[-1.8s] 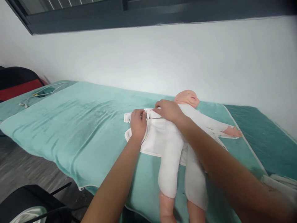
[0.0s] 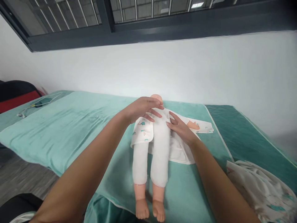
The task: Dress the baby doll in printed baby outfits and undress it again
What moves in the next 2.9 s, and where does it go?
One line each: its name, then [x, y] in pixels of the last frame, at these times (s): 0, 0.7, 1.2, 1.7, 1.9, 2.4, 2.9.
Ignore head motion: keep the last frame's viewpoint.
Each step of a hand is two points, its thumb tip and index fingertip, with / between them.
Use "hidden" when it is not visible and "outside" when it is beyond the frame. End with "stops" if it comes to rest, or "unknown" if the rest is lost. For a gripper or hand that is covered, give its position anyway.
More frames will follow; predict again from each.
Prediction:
baby doll: [154, 129] [150, 125] [149, 126] [147, 127] [149, 128] [151, 134] [151, 134]
printed baby jacket: [155, 129] [173, 130] [171, 135] [170, 127] [168, 128] [153, 125] [151, 128]
left hand: [161, 104]/[161, 108] [180, 114]/[183, 107] [173, 115]/[179, 115] [171, 122]/[169, 118] [175, 117]/[175, 110] [151, 107]/[154, 107] [132, 149]/[134, 139]
right hand: [167, 122]/[168, 111] [165, 121]/[165, 111] [182, 124]/[187, 122] [204, 108]/[195, 114] [187, 113]/[182, 111] [172, 127]/[164, 119] [176, 154]/[175, 141]

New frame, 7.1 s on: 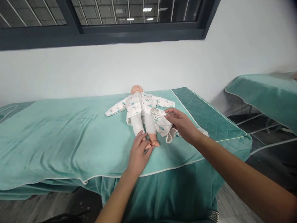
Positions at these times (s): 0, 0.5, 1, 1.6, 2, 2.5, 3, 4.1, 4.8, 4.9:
baby doll: [142, 113] [142, 113] [141, 112] [141, 108] [140, 108] stops
printed baby pants: [164, 124] [166, 131] [165, 128] [165, 128] [165, 128] [165, 134] [156, 139] [143, 138] [135, 131] [135, 133]
left hand: [152, 146]/[152, 145] [146, 148]/[149, 148] [126, 111]/[130, 110] [133, 108]/[132, 105] [128, 112]/[127, 110] [138, 128]/[139, 121] [158, 122]/[156, 116] [148, 121]/[141, 113] [124, 101]/[119, 111] [122, 99]/[120, 110]
right hand: [164, 116]/[164, 114] [165, 124]/[162, 120] [158, 108]/[159, 110] [152, 105]/[149, 104] [159, 107]/[158, 106] [168, 133]/[163, 134] [161, 113]/[162, 109] [146, 116]/[146, 110] [143, 114]/[154, 119] [141, 127]/[148, 129]

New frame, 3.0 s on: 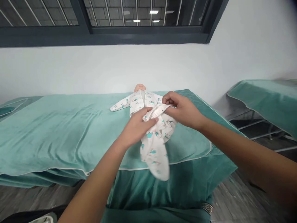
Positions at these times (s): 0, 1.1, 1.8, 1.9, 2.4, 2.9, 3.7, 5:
printed baby pants: [157, 135] [145, 132] [138, 125] [138, 127] [145, 127] [146, 132] [147, 133] [150, 149]
left hand: [160, 118]/[158, 113] [151, 116]/[145, 109] [132, 96]/[126, 105] [130, 94]/[126, 104] [137, 105]/[142, 104] [150, 125]/[151, 123] [146, 123]/[149, 118] [153, 130]/[153, 133]
right hand: [163, 110]/[164, 107] [150, 111]/[150, 105] [147, 108]/[157, 114] [145, 119]/[150, 122] [147, 101]/[146, 110] [150, 100]/[145, 105] [152, 111]/[149, 111] [158, 132]/[154, 132]

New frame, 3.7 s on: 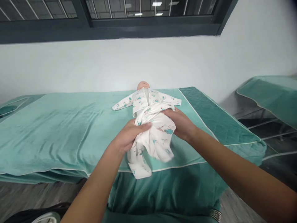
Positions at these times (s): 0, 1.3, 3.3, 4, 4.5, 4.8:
printed baby pants: [152, 135] [155, 150] [156, 130] [154, 124] [149, 121] [148, 120]
left hand: [152, 126]/[155, 120] [158, 131]/[158, 134] [165, 112]/[163, 106] [153, 105]/[153, 100] [142, 106]/[141, 108] [141, 107]/[142, 110]
right hand: [159, 112]/[155, 112] [164, 134]/[159, 133] [165, 108]/[161, 109] [164, 103]/[162, 103] [145, 110]/[145, 108] [144, 104]/[146, 107]

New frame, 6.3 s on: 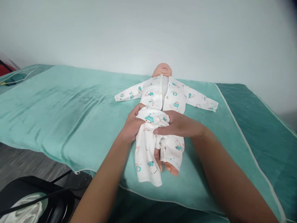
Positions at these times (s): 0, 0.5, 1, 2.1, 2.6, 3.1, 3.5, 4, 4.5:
printed baby pants: [156, 141] [172, 155] [179, 167] [167, 160] [165, 161] [167, 162] [167, 163] [160, 163] [163, 160]
left hand: [155, 120]/[146, 114] [165, 136]/[154, 138] [175, 181]/[163, 181] [139, 148]/[137, 149] [138, 146]/[136, 146] [141, 166]/[142, 171] [146, 162]/[148, 174] [138, 147]/[139, 152] [145, 164]/[145, 151]
right hand: [154, 132]/[150, 126] [161, 131]/[163, 126] [166, 142]/[162, 143] [156, 149]/[158, 143] [158, 154]/[154, 142] [156, 150]/[153, 141] [156, 151]/[151, 140] [157, 154]/[149, 140] [161, 155]/[147, 138]

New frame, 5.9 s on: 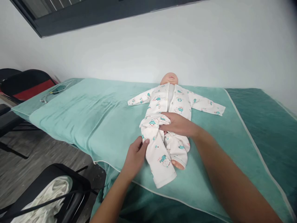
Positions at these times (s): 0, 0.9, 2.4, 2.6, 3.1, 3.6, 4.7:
printed baby pants: [162, 145] [164, 139] [163, 137] [166, 137] [164, 141] stops
left hand: [149, 138]/[144, 148] [146, 121]/[145, 128] [142, 131]/[142, 135] [144, 116]/[142, 116] [160, 115]/[160, 109] unknown
right hand: [159, 127]/[155, 124] [162, 130]/[160, 130] [157, 126]/[156, 122] [165, 115]/[163, 115] [170, 117]/[172, 112] [181, 100]/[183, 104] [213, 126]/[204, 124]

